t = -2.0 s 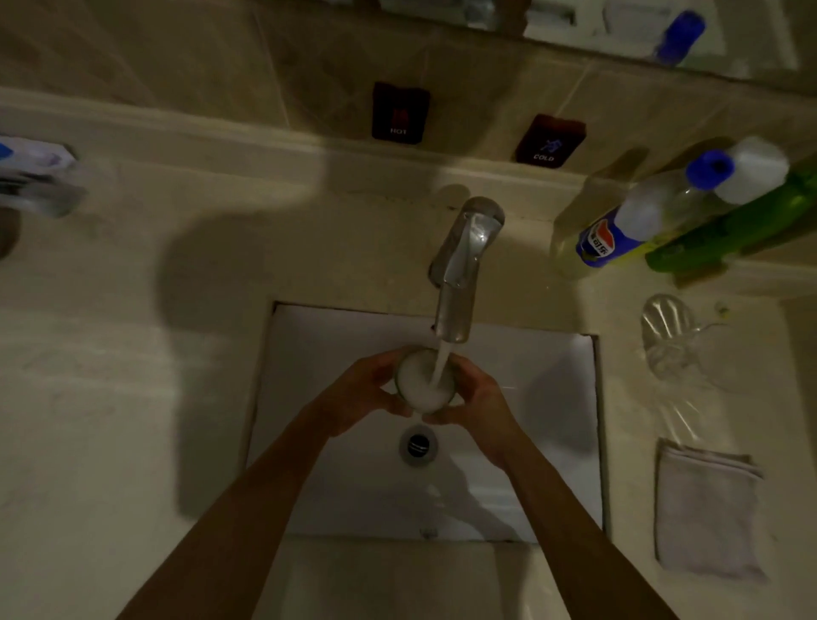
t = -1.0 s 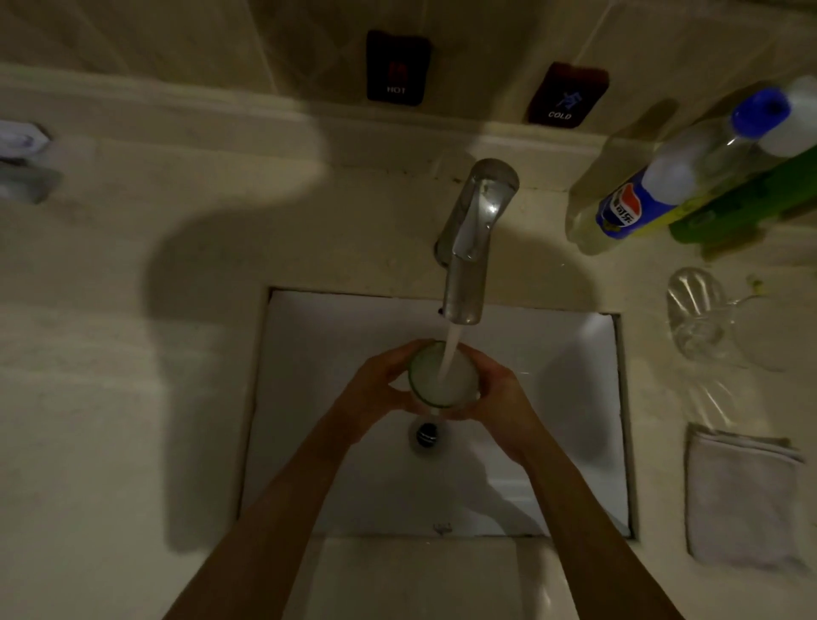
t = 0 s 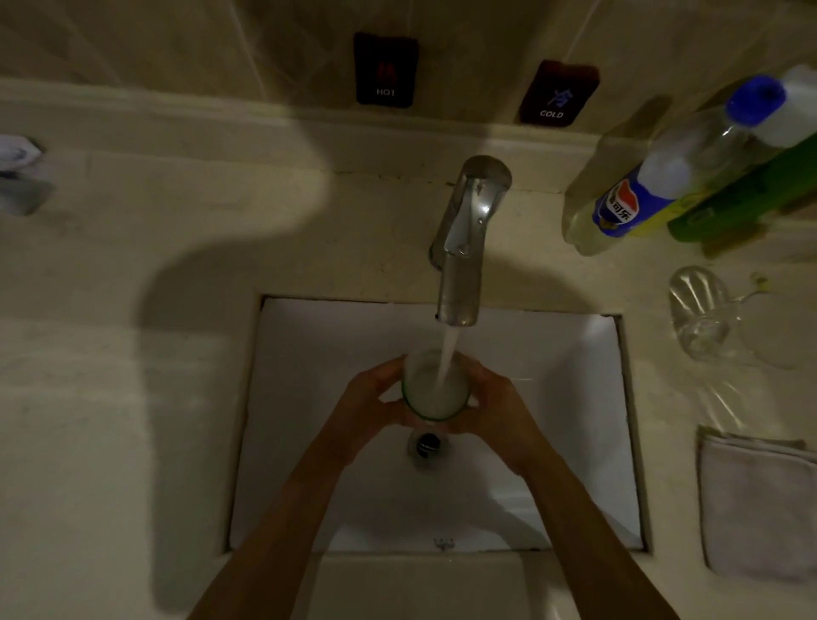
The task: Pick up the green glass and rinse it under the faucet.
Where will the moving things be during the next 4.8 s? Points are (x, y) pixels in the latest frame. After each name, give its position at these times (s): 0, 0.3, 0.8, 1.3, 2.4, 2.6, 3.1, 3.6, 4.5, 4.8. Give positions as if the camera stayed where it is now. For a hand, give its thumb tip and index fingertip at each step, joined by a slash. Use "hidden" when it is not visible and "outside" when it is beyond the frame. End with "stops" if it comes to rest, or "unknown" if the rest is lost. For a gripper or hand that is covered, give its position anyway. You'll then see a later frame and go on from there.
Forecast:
green glass: (435, 385) (437, 385) (436, 384) (430, 397) (424, 402) (412, 405) (428, 404) (427, 392) stops
left hand: (421, 419)/(421, 359) (421, 417)/(421, 354) (422, 418)/(424, 355) (419, 422)/(424, 370) (402, 360)/(433, 366) (390, 362)/(430, 374) (400, 361)/(440, 365) (431, 366)/(412, 369) (412, 362)/(439, 373) (407, 359)/(442, 365)
right hand: (437, 433)/(439, 360) (439, 430)/(438, 358) (437, 428)/(435, 361) (433, 433)/(433, 376) (429, 360)/(420, 360) (413, 380)/(411, 368) (433, 359)/(411, 357) (434, 375)/(464, 351) (430, 383)/(460, 357) (454, 351)/(436, 347)

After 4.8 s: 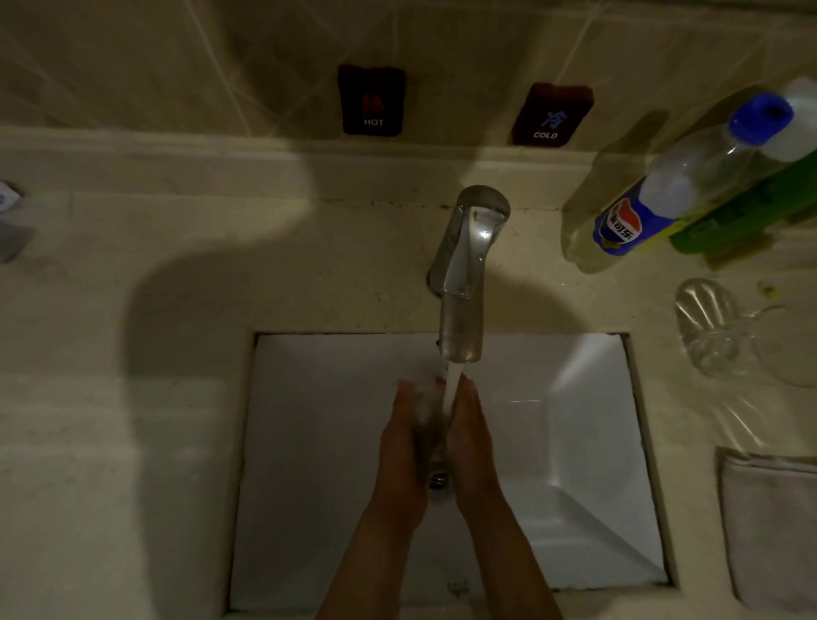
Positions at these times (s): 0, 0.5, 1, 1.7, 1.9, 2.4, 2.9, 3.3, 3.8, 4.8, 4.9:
green glass: (433, 424) (435, 419) (429, 424) (443, 424) (439, 413) (448, 417) (450, 440) (442, 419) (462, 416) (458, 411) (454, 410)
left hand: (409, 392)/(446, 394) (422, 397)/(439, 405) (410, 383)/(415, 382) (421, 383)/(454, 391) (414, 382)/(452, 392) (429, 390)/(455, 394) (422, 398)/(425, 391) (412, 389)/(444, 401) (413, 383)/(439, 378) (465, 285)/(442, 343) (462, 284)/(432, 347)
right hand: (458, 381)/(439, 375) (433, 413)/(464, 375) (440, 399)/(432, 377) (451, 381)/(433, 379) (458, 394)/(444, 376) (469, 388)/(452, 393) (469, 393)/(436, 403) (421, 463)/(455, 393) (439, 466)/(464, 391) (424, 459)/(467, 385) (419, 461)/(464, 385)

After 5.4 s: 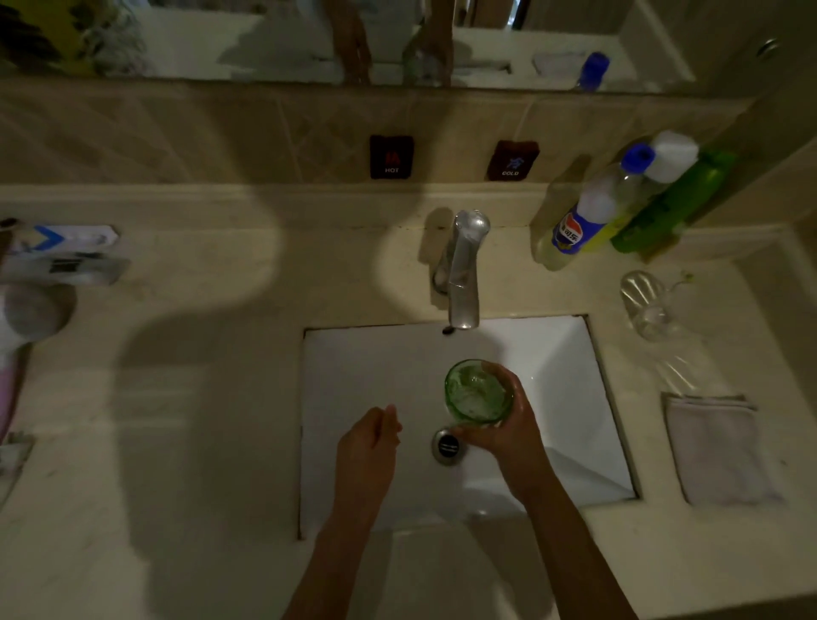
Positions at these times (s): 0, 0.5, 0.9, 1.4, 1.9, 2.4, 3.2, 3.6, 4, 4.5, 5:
green glass: (479, 394) (546, 458) (578, 461) (571, 462) (572, 444) (565, 436) (537, 415) (547, 436) (574, 442) (773, 389) (770, 302)
left hand: (388, 409)/(399, 439) (443, 487)/(439, 498) (438, 506)/(426, 528) (431, 510)/(423, 530) (441, 505)/(428, 535) (445, 503)/(430, 522) (448, 505)/(428, 520) (440, 504)/(425, 532) (444, 504)/(428, 529) stops
right hand: (449, 440)/(479, 373) (515, 502)/(545, 433) (553, 501)/(577, 434) (554, 492)/(569, 426) (550, 475)/(564, 403) (538, 457)/(554, 397) (509, 439)/(531, 378) (524, 464)/(537, 399) (544, 451)/(563, 405) (740, 392)/(788, 362) (746, 288)/(780, 289)

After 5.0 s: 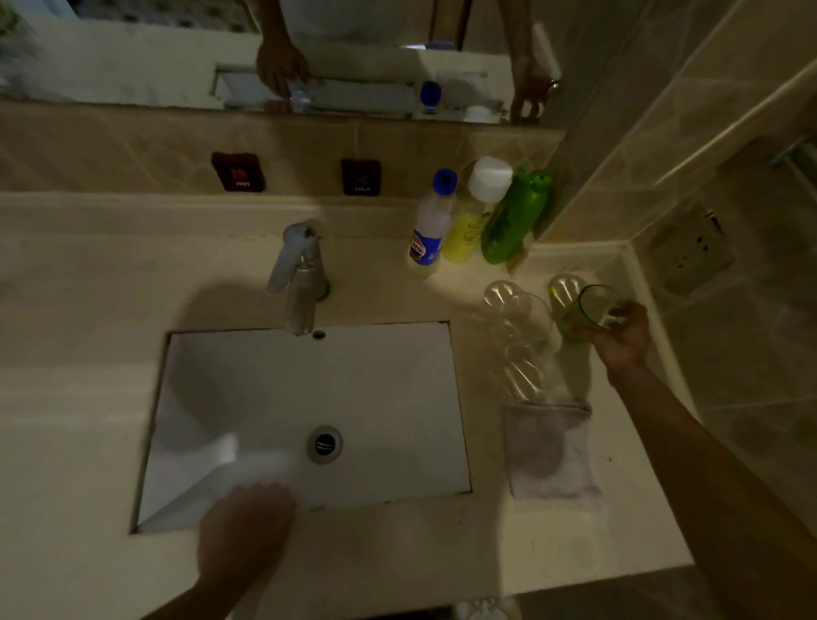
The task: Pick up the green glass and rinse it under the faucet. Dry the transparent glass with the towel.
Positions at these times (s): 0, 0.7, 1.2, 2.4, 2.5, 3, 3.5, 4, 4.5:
transparent glass: (525, 325) (525, 325) (525, 325) (523, 349) (518, 366) (408, 467) (360, 492) (361, 513) (351, 516)
left hand: (284, 497)/(275, 520) (285, 495)/(277, 514) (285, 490)/(280, 505) (282, 504)/(269, 528) (283, 503)/(267, 530) (329, 494)/(340, 471) (394, 548)/(346, 456) (386, 529)/(354, 470) (376, 537)/(343, 475)
right hand: (574, 300)/(608, 302) (608, 308)/(613, 309) (587, 334)/(608, 330) (497, 372)/(538, 332) (492, 398)/(532, 353) (381, 508)/(421, 442) (408, 490)/(383, 477) (499, 446)/(524, 432) (527, 434)/(527, 431)

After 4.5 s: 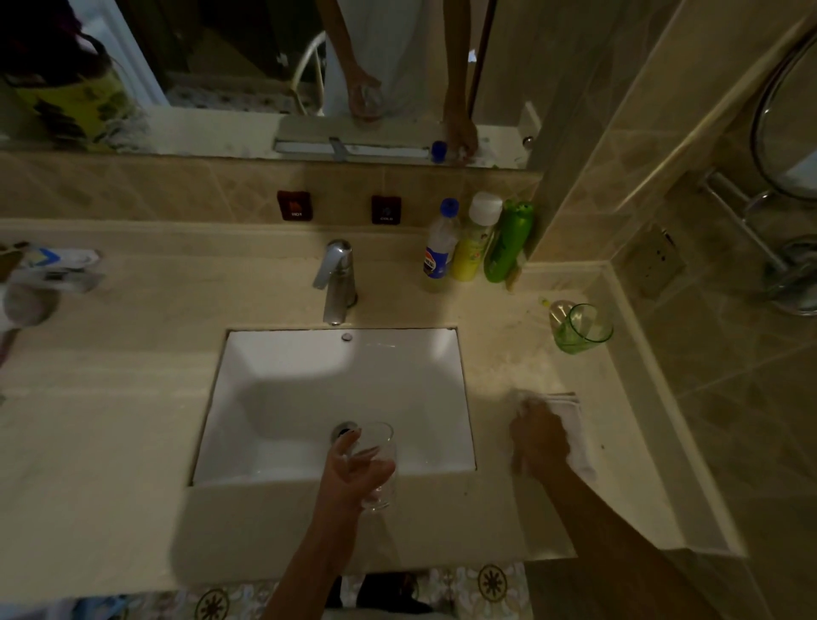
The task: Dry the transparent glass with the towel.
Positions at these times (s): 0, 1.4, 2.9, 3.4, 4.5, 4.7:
transparent glass: (371, 465) (431, 446) (442, 449) (411, 429) (425, 444) (443, 426)
grey towel: (557, 435) (438, 421) (454, 420) (442, 422) (447, 411) (457, 400)
left hand: (393, 472)/(365, 435) (406, 404)/(444, 417) (412, 404)/(459, 408) (424, 397)/(398, 391) (428, 398)/(462, 411) (414, 390)/(455, 409)
right hand: (523, 418)/(525, 418) (440, 374)/(425, 384) (465, 372)/(444, 354) (434, 430)/(456, 387) (438, 411)/(446, 366) (453, 376)/(442, 342)

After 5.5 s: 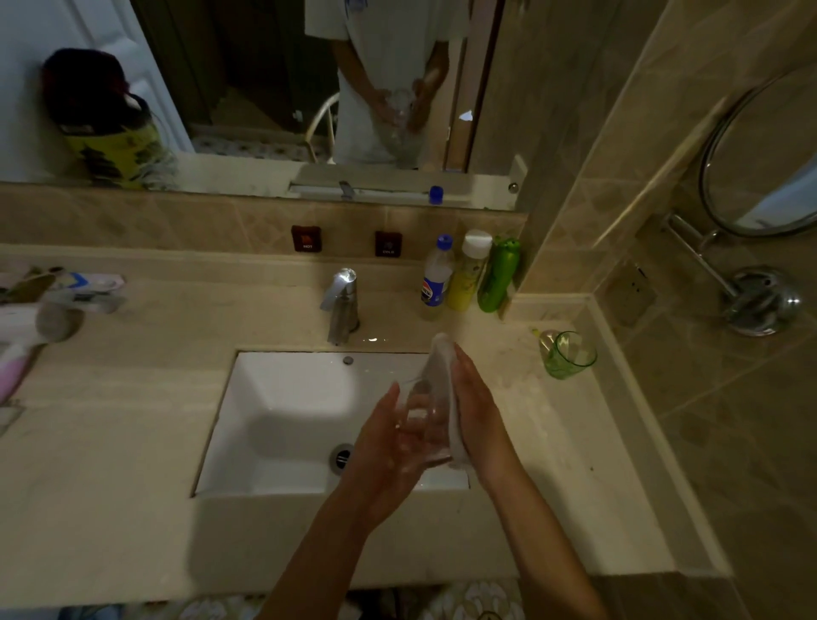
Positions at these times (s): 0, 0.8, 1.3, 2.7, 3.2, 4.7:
transparent glass: (424, 423) (430, 436) (403, 432) (426, 467) (424, 431) (418, 433)
grey towel: (443, 399) (434, 399) (434, 425) (453, 478) (436, 437) (441, 438)
left hand: (400, 385)/(442, 402) (421, 401)/(448, 401) (415, 391)/(427, 405) (466, 426)/(446, 453) (408, 391)/(428, 421) (409, 392)/(417, 438)
right hand: (437, 353)/(430, 348) (452, 352)/(433, 358) (435, 409)/(452, 365) (424, 509)/(430, 497) (405, 478)/(406, 449) (426, 491)/(414, 444)

